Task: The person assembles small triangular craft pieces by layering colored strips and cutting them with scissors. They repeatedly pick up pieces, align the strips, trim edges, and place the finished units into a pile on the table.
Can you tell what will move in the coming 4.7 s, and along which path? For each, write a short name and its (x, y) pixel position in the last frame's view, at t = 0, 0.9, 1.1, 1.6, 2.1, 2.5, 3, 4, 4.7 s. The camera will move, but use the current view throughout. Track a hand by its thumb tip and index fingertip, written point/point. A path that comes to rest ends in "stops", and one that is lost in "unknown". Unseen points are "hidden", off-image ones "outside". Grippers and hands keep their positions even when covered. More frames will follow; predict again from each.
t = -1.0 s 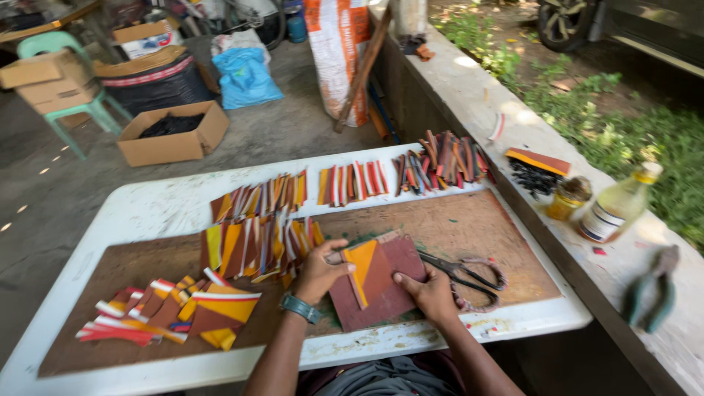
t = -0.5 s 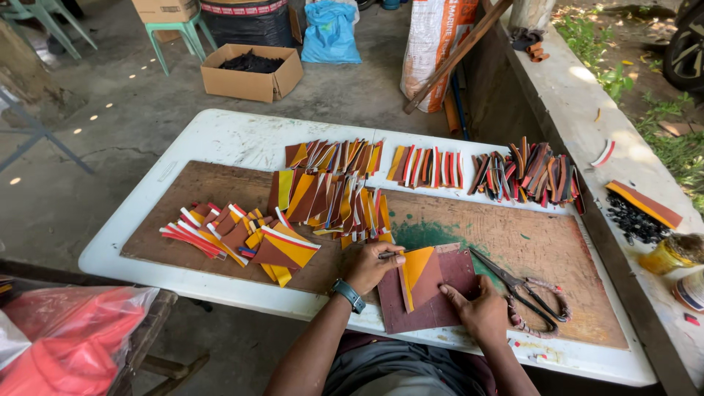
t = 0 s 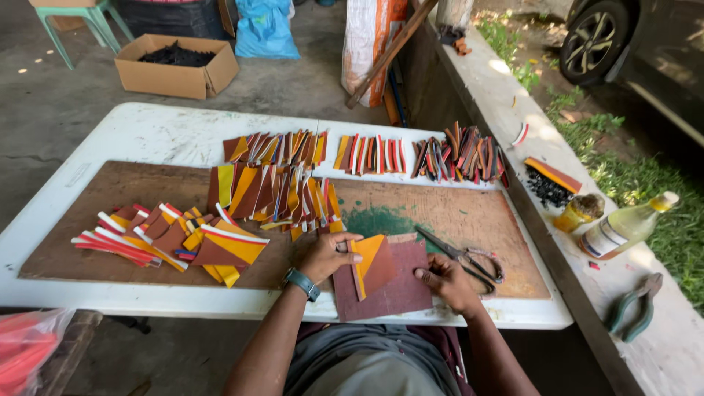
left hand: (358, 256)/(361, 236) (353, 237)/(350, 236) (352, 238)/(347, 236) (359, 230)/(352, 237) (362, 264)/(363, 235) (358, 254)/(357, 230) (323, 223)/(351, 218) (364, 265)/(358, 224) (363, 264)/(361, 237)

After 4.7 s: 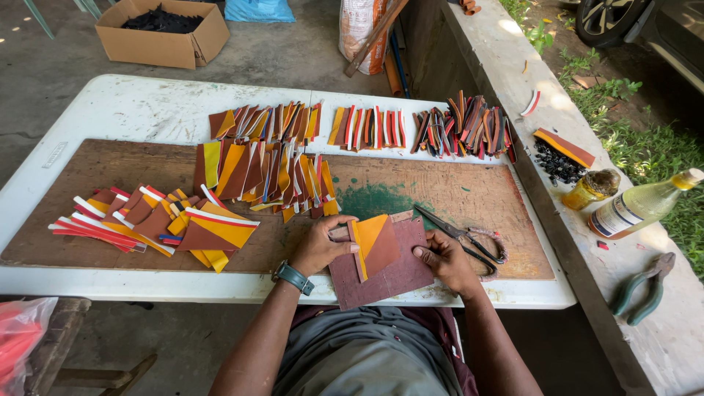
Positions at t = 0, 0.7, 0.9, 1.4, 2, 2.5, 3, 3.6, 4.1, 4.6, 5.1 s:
yellow and brown layered craft piece: (373, 245) (369, 242) (357, 233) (234, 230) (217, 235) stops
maroon rectangular board: (383, 264) (381, 261) (377, 257) (381, 260) (473, 208) (487, 208) stops
row of red, white and yellow strips: (367, 128) (367, 128) (367, 128) (367, 128) (367, 128) (367, 128) (367, 128) (367, 128) (367, 128) (371, 123) (380, 115)
left hand: (358, 249)/(356, 220) (352, 243)/(346, 221) (337, 229)/(332, 221) (212, 227)/(195, 218) (281, 208)/(270, 199) (351, 198)/(347, 190) (352, 142)/(344, 134) (351, 143)/(345, 127) (366, 149)/(359, 114) (381, 140)/(369, 107) (366, 131)/(373, 109)
right hand: (416, 251)/(413, 243) (412, 254)/(413, 240) (411, 254)/(410, 240) (410, 253)/(412, 242) (522, 215)/(521, 210) (526, 218)/(547, 213) (428, 221)/(438, 199) (410, 167)/(418, 156) (404, 135)/(416, 133) (400, 128)/(395, 134) (405, 114)/(406, 110)

